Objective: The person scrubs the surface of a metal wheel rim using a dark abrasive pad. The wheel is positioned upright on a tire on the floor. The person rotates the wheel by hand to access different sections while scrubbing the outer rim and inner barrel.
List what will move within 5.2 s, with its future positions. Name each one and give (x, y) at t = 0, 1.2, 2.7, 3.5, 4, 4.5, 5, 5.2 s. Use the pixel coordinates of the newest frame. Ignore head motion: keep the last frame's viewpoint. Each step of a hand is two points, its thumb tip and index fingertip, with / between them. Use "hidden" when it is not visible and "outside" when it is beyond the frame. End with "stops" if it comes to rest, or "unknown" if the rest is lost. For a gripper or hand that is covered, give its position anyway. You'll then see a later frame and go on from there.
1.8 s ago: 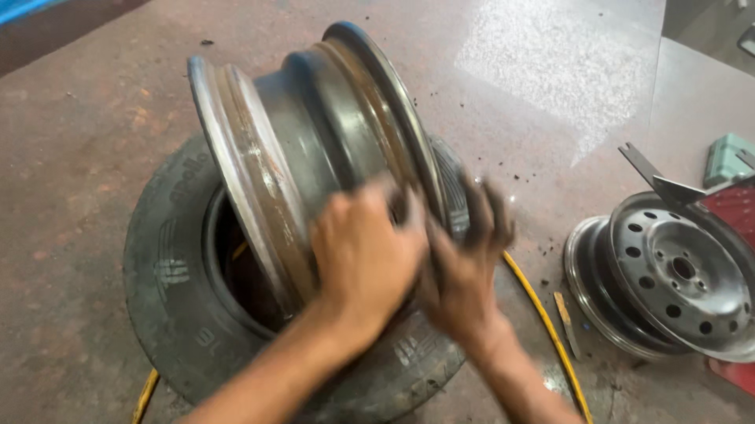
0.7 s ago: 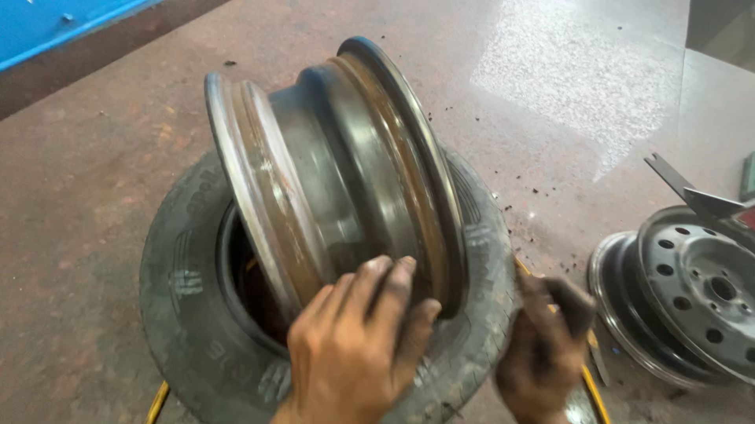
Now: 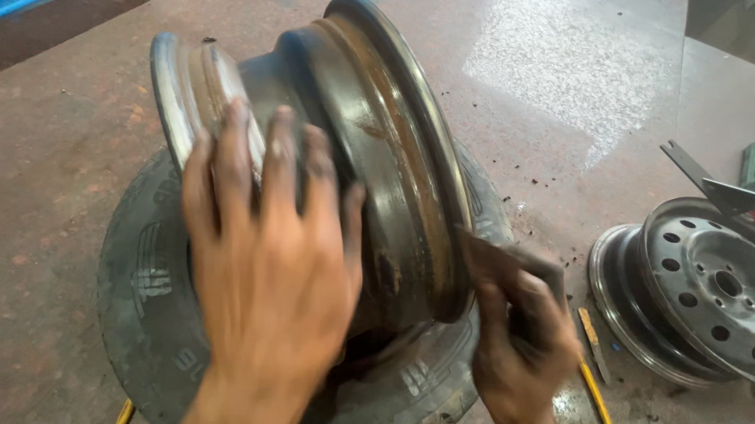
rusty steel wheel rim: (321, 171) (277, 86) (316, 166) (322, 219) (289, 198) (309, 231) (301, 217) (309, 224)
dark abrasive pad: (510, 269) (506, 129) (495, 129) (417, 109) (445, 188) (409, 107) (434, 144) (425, 104)
left hand: (346, 192)/(304, 137) (398, 52)/(356, 68) (392, 101)/(351, 122) (364, 92)/(334, 113) (373, 138)/(339, 139) (349, 95)/(312, 111) (354, 104)/(321, 128) (343, 80)/(309, 88)
right hand: (486, 285)/(492, 266) (404, 192)/(409, 112) (406, 173)/(396, 105) (383, 155)/(366, 87) (386, 205)/(363, 136) (364, 150)/(350, 107) (364, 166)/(350, 122) (356, 140)/(348, 98)

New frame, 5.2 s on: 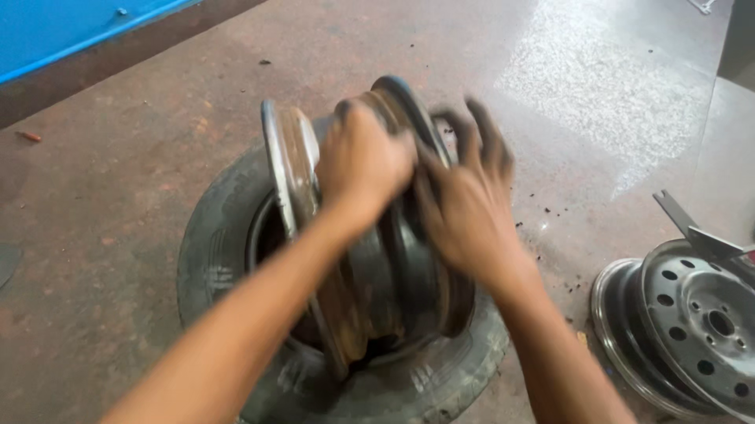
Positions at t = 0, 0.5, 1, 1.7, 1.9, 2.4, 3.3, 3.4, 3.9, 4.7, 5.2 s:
rusty steel wheel rim: (370, 224) (370, 209) (366, 212) (365, 208) (361, 199) (370, 214) (360, 207) (366, 219) (363, 205) (375, 220) (353, 208)
dark abrasive pad: (460, 147) (447, 100) (468, 174) (474, 184) (473, 181) (468, 167) (474, 182) (472, 182) (472, 183) (463, 148) (482, 205)
left hand: (403, 126)/(377, 126) (393, 114)/(365, 112) (423, 140)/(375, 140) (421, 163)/(394, 160) (420, 156)/(393, 151) (423, 155)/(393, 152) (425, 178)/(395, 174) (420, 167)/(398, 174) (422, 185)/(400, 179) (411, 145)/(386, 130) (417, 182)/(394, 179)
right hand: (411, 173)/(406, 140) (409, 151)/(400, 128) (420, 185)/(412, 147) (432, 207)/(422, 175) (430, 207)/(421, 166) (431, 208)/(424, 173) (431, 224)/(424, 177) (431, 213)/(423, 170) (430, 225)/(420, 189) (420, 179)/(411, 146) (421, 235)/(412, 197)

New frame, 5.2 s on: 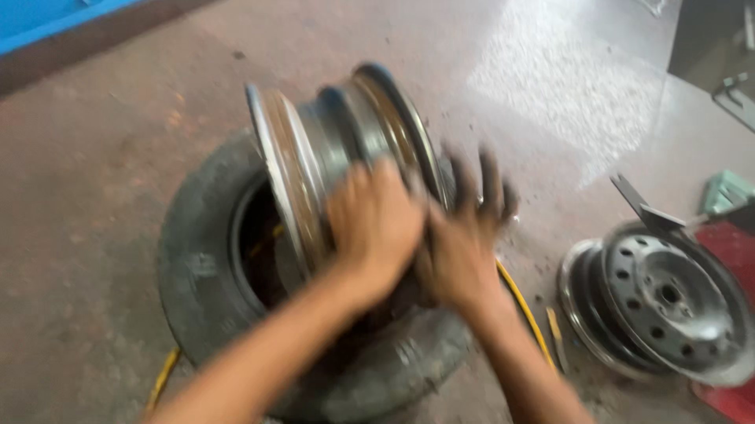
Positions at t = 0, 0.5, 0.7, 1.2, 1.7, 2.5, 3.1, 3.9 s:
rusty steel wheel rim: (352, 203) (344, 172) (342, 189) (346, 206) (365, 231) (357, 195) (346, 192) (361, 213)
dark abrasive pad: (472, 200) (466, 183) (464, 167) (463, 215) (455, 152) (477, 222) (463, 192) (444, 112)
left hand: (413, 178)/(390, 175) (416, 171)/(397, 163) (409, 164)/(387, 155) (406, 200)/(399, 209) (403, 151)/(386, 143) (428, 198)/(406, 188) (411, 177)/(397, 184) (389, 120)/(372, 117)
right hand: (416, 229)/(407, 193) (419, 193)/(413, 150) (415, 203)/(412, 171) (421, 233)/(412, 176) (416, 191)/(411, 170) (422, 233)/(422, 184) (419, 216)/(410, 186) (400, 154)/(403, 142)

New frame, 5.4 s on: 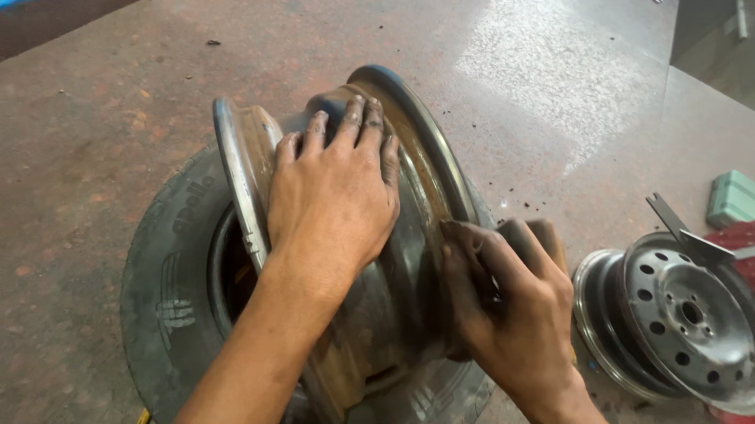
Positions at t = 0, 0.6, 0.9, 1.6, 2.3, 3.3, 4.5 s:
rusty steel wheel rim: (352, 236) (345, 223) (340, 220) (347, 223) (351, 225) (344, 218) (354, 221)
dark abrasive pad: (507, 245) (490, 222) (488, 214) (470, 161) (493, 220) (511, 211) (498, 157)
left hand: (392, 146)/(368, 111) (384, 179)/(366, 133) (380, 183)/(369, 131) (372, 186)/(367, 133) (374, 178)/(367, 135) (375, 184)/(368, 137) (376, 182)/(375, 129)
right hand: (453, 252)/(453, 225) (444, 218)/(445, 211) (437, 215)/(436, 206) (422, 168)/(432, 184) (455, 228)/(453, 209) (438, 213)/(439, 201) (444, 183)/(447, 170)

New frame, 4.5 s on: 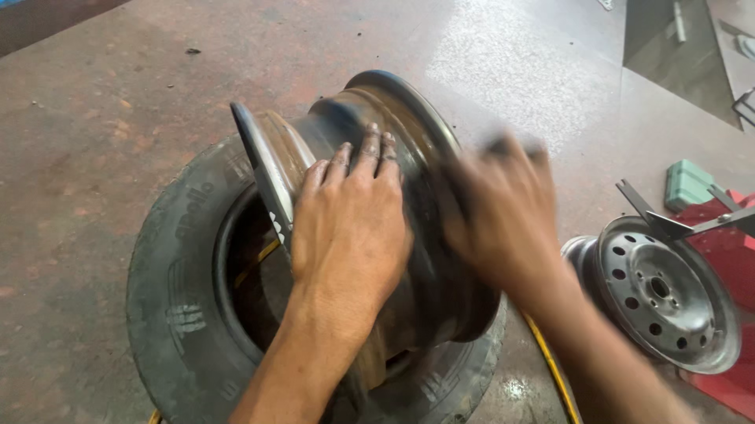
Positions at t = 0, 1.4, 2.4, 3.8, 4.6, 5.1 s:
rusty steel wheel rim: (366, 226) (360, 226) (362, 228) (364, 225) (371, 239) (382, 235)
dark abrasive pad: (490, 163) (486, 209) (506, 202) (508, 200) (504, 181) (473, 115)
left hand: (386, 189)/(382, 140) (391, 205)/(398, 168) (386, 207)/(399, 175) (390, 205)/(402, 158) (389, 199)/(388, 147) (388, 201)/(387, 158)
right hand: (442, 188)/(444, 176) (452, 218)/(450, 195) (447, 213)/(441, 186) (462, 241)/(452, 203) (443, 200)/(436, 175) (431, 158)/(424, 137)

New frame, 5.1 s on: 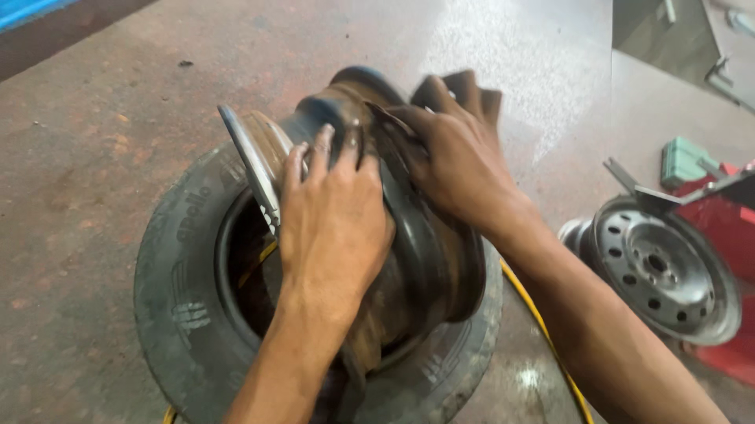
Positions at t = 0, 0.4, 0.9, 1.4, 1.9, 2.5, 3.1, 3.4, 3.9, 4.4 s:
rusty steel wheel rim: (360, 218) (348, 221) (346, 218) (344, 210) (347, 218) (339, 218) (343, 215) (338, 203) (358, 227) (348, 194)
dark abrasive pad: (442, 97) (482, 188) (489, 198) (499, 236) (484, 198) (479, 212) (516, 255) (471, 220) (435, 164) (436, 123)
left hand: (363, 184)/(361, 143) (363, 183)/(360, 131) (367, 185)/(369, 139) (381, 190)/(388, 148) (382, 197)/(393, 157) (374, 209)/(405, 174) (339, 320)/(286, 280) (333, 308)/(316, 316) (322, 196)/(285, 128) (349, 176)/(336, 119)
right hand: (405, 141)/(398, 121) (431, 209)/(426, 178) (433, 213)/(429, 181) (444, 239)/(437, 201) (431, 216)/(425, 179) (431, 231)/(427, 198) (514, 273)/(501, 242) (467, 217)/(457, 208) (418, 164)/(416, 145) (402, 135)/(394, 118)

